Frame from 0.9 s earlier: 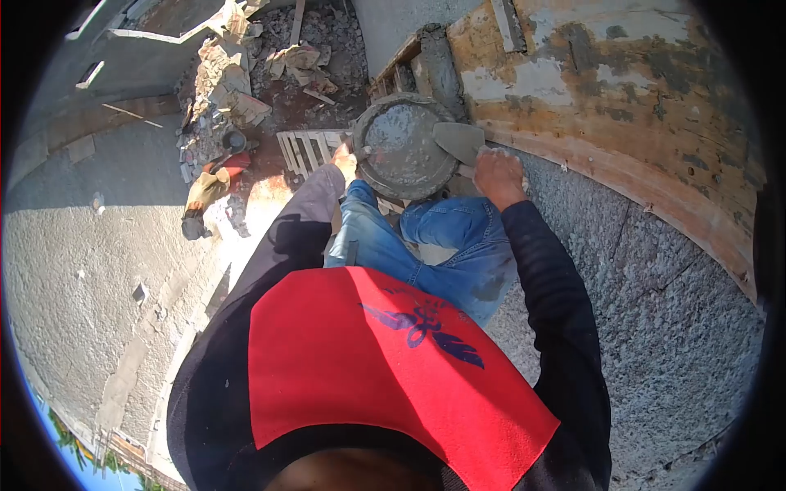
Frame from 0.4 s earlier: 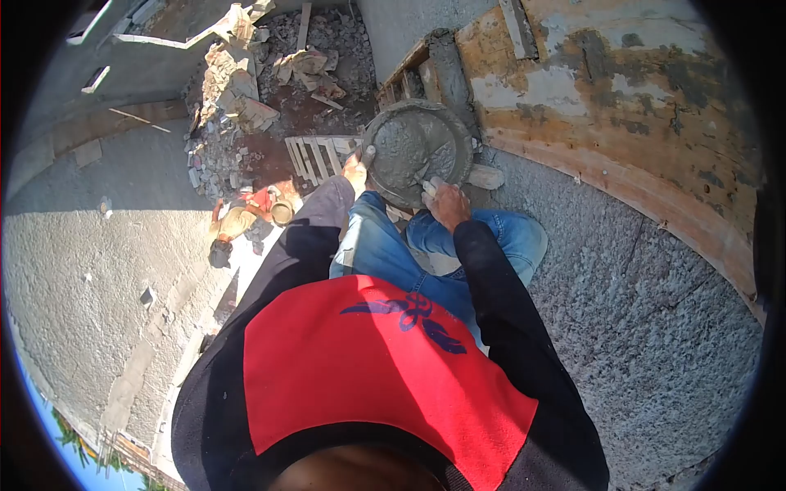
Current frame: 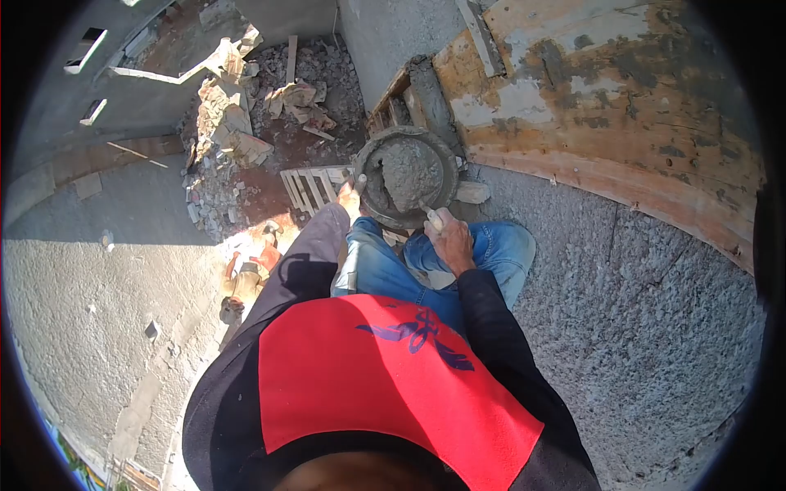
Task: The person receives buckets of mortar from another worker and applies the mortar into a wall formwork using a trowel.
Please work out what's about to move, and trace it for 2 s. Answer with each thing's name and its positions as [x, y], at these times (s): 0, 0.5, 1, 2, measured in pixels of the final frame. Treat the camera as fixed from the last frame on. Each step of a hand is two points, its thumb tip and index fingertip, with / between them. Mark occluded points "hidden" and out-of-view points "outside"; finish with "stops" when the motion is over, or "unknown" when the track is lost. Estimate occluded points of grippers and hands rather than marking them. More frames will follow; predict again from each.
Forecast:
wooden-handled metal trowel: [422, 205] [594, 367] hidden [414, 207]
left hand: [364, 178]/[367, 172] [366, 187]/[362, 176] [365, 187]/[363, 173] [375, 194]/[369, 181]
right hand: [426, 228]/[435, 220] [622, 430]/[641, 378] unknown

